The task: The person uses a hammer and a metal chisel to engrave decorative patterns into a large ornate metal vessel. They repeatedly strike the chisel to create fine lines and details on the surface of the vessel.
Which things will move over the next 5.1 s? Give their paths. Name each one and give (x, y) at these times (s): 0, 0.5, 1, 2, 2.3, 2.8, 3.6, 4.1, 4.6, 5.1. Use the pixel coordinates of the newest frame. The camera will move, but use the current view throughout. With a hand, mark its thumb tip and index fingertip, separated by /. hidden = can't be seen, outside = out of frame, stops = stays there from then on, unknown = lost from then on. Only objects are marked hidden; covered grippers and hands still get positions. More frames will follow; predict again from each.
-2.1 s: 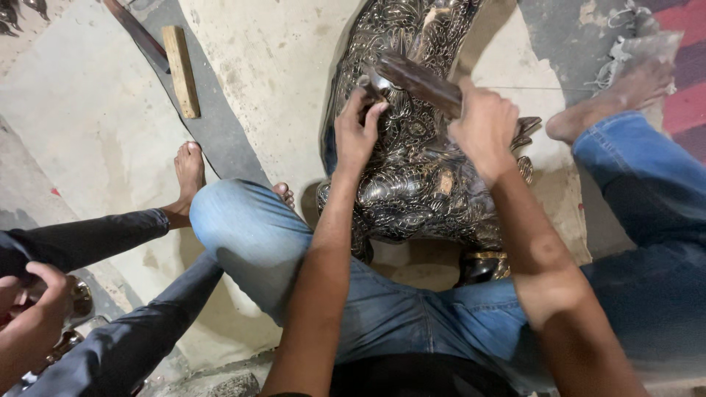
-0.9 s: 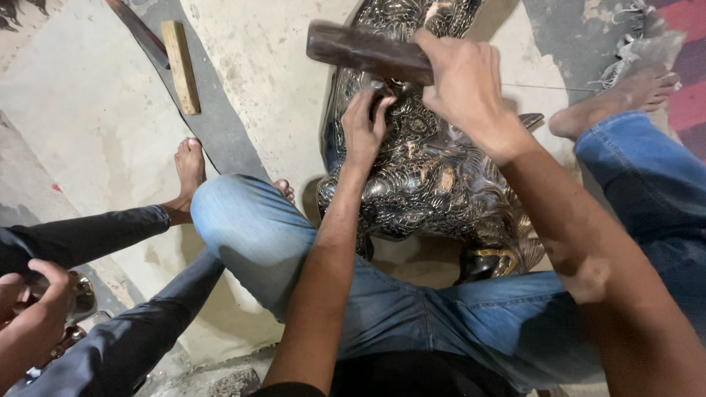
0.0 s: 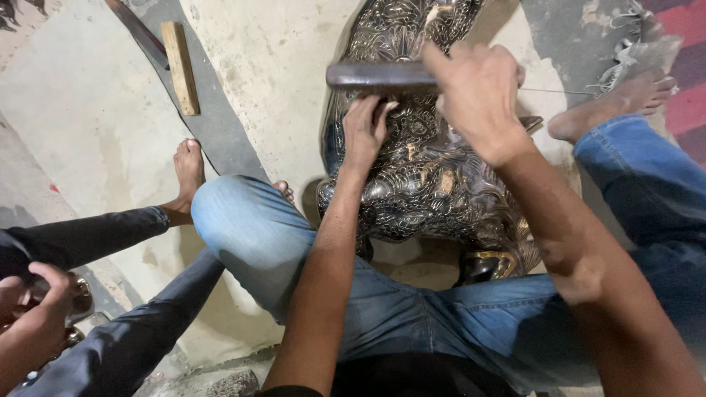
dark wooden mallet stick: (395, 77) (405, 67) (412, 60) (394, 85) (405, 60) (394, 85) (398, 57) (407, 53) (401, 74) (402, 72)
right hand: (451, 75)/(437, 57) (453, 84)/(433, 59) (435, 87)/(427, 59) (455, 93)/(425, 53) (434, 76)/(424, 39) (447, 92)/(425, 59) (428, 91)/(416, 49) (435, 88)/(424, 52) (440, 92)/(425, 72) (457, 86)/(445, 71)

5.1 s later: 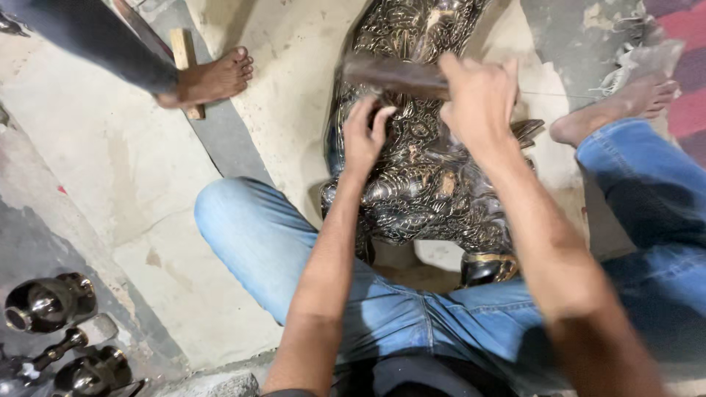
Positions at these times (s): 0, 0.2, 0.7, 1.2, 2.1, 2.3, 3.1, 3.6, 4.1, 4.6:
dark wooden mallet stick: (406, 77) (439, 86) (472, 101) (462, 103) (507, 91) (502, 91) (519, 86) (459, 100) (507, 89) (471, 91)
small metal chisel: (376, 98) (400, 81) (426, 95) (429, 97) (431, 100) (431, 102) (431, 102) (431, 104) (432, 101) (434, 97)
left hand: (387, 109)/(381, 95) (408, 98)/(407, 76) (401, 102)/(430, 85) (392, 99)/(425, 95) (397, 100)/(425, 92) (398, 92)/(433, 81) (404, 98)/(426, 94) (409, 101)/(431, 92) (403, 104)/(424, 94) (404, 92)/(432, 85)
right hand: (460, 91)/(449, 76) (447, 127)/(458, 100) (443, 139)/(465, 127) (471, 139)/(478, 121) (468, 139)/(488, 112) (469, 130)/(495, 102) (462, 132)/(500, 104) (474, 137)/(497, 104) (470, 141)/(494, 105) (470, 131)/(492, 99)

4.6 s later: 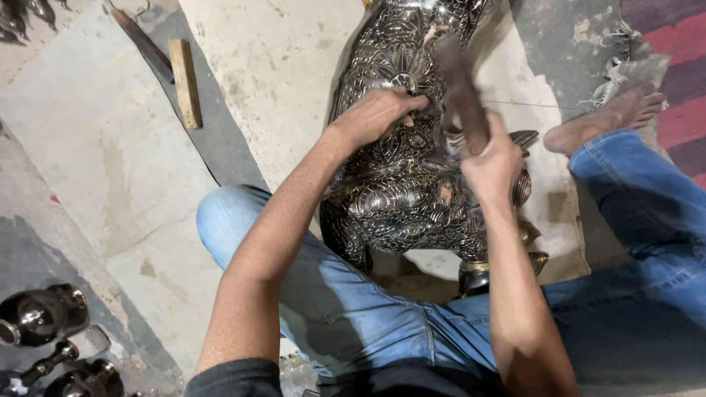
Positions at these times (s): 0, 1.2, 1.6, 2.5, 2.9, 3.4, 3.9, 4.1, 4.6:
dark wooden mallet stick: (466, 101) (454, 103) (457, 102) (469, 99) (455, 103) (509, 91) (462, 107) (493, 95) (468, 95)
left hand: (400, 103)/(427, 95) (404, 109)/(420, 97) (410, 113)/(425, 101) (415, 115)/(424, 100) (415, 113)/(425, 98) (415, 116)/(425, 100) (414, 116)/(423, 102) (415, 117)/(420, 104) (422, 113)/(433, 91)
right hand: (465, 141)/(486, 110) (468, 141)/(480, 115) (468, 144)/(482, 118) (472, 142)/(496, 111) (467, 148)/(486, 113) (473, 137)/(495, 107) (472, 145)/(486, 117) (475, 147)/(487, 111) (475, 140)/(502, 102)

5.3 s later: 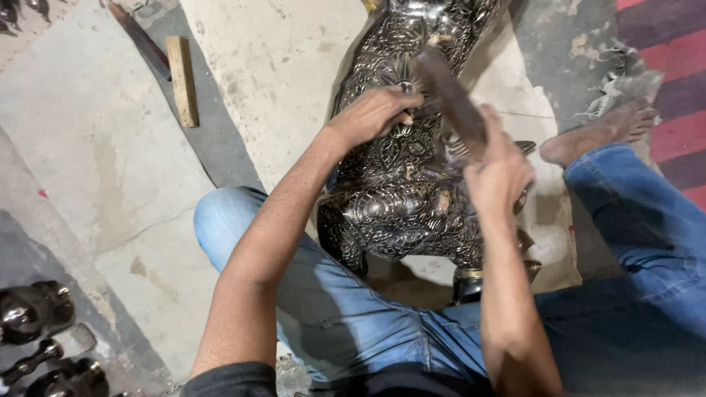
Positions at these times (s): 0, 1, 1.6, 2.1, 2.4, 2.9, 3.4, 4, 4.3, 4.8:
dark wooden mallet stick: (455, 104) (466, 112) (502, 99) (493, 103) (470, 109) (487, 92) (497, 89) (457, 88) (444, 104) (466, 69)
small metal chisel: (425, 103) (425, 107) (428, 104) (426, 102) (428, 101) (425, 100) (428, 97) (421, 92) (395, 85) (400, 102)
left hand: (419, 116)/(427, 96) (418, 118)/(424, 101) (416, 115)/(427, 96) (420, 119)/(426, 100) (419, 118)/(425, 97) (415, 111)/(423, 101) (418, 109)/(426, 93) (415, 108)/(415, 103) (402, 110)/(396, 85) (404, 123)/(402, 100)
right hand: (475, 148)/(490, 105) (478, 155)/(489, 113) (480, 146)/(507, 116) (486, 158)/(502, 125) (485, 156)/(497, 127) (484, 147)/(496, 117) (484, 139)/(494, 103) (486, 133)/(491, 98) (453, 143)/(464, 126) (467, 96)/(480, 85)

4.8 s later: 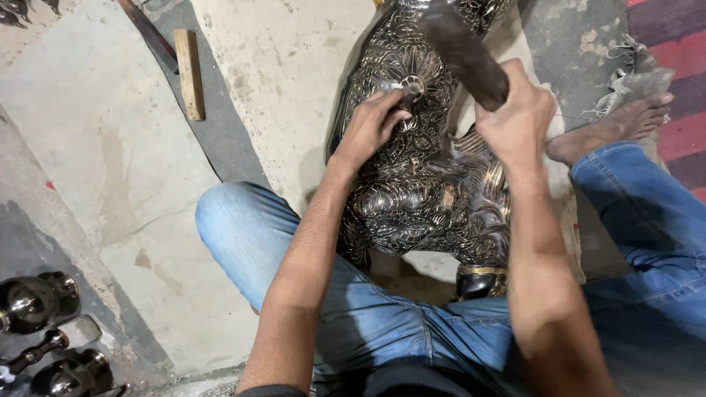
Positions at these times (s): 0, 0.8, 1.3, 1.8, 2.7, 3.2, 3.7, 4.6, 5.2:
dark wooden mallet stick: (472, 62) (449, 72) (427, 80) (438, 62) (435, 91) (423, 67) (406, 39) (424, 52) (429, 51)
small metal chisel: (405, 95) (404, 97) (400, 96) (408, 92) (392, 81) (397, 93) (397, 88) (404, 84) (405, 91)
left hand: (408, 117)/(407, 93) (405, 112)/(410, 98) (402, 106)/(410, 90) (399, 105)/(409, 88) (402, 102)/(395, 80) (409, 113)/(403, 94) (406, 108)/(400, 84) (406, 103)/(403, 83) (407, 110)/(403, 90)
right hand: (473, 90)/(486, 78) (466, 110)/(467, 85) (467, 103)/(461, 81) (461, 108)/(457, 78) (463, 124)/(464, 106) (473, 85)/(467, 71) (458, 75)/(451, 58) (464, 67)/(459, 62) (473, 76)/(467, 57)

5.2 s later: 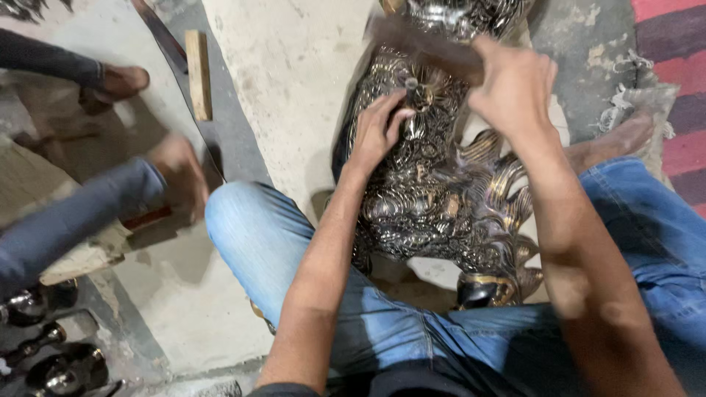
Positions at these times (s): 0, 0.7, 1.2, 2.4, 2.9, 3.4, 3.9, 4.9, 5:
dark wooden mallet stick: (435, 51) (433, 44) (445, 50) (423, 58) (428, 59) (489, 100) (489, 155) (565, 109) (517, 123)
small metal chisel: (409, 89) (411, 92) (411, 93) (412, 80) (400, 67) (384, 49) (459, 125) (474, 123) (469, 124)
left hand: (411, 109)/(407, 89) (410, 113)/(408, 94) (411, 116)/(408, 96) (416, 93)/(414, 72) (420, 94)/(417, 75) (382, 80)/(387, 68) (445, 148)/(454, 124) (458, 144)/(471, 120) (457, 145)/(470, 121)
right hand: (478, 76)/(473, 58) (467, 78)/(466, 65) (479, 90)/(470, 75) (482, 69)/(464, 37) (488, 73)/(470, 37) (461, 146)/(479, 132) (469, 190)/(497, 179) (534, 158)/(553, 138) (531, 161)/(549, 148)

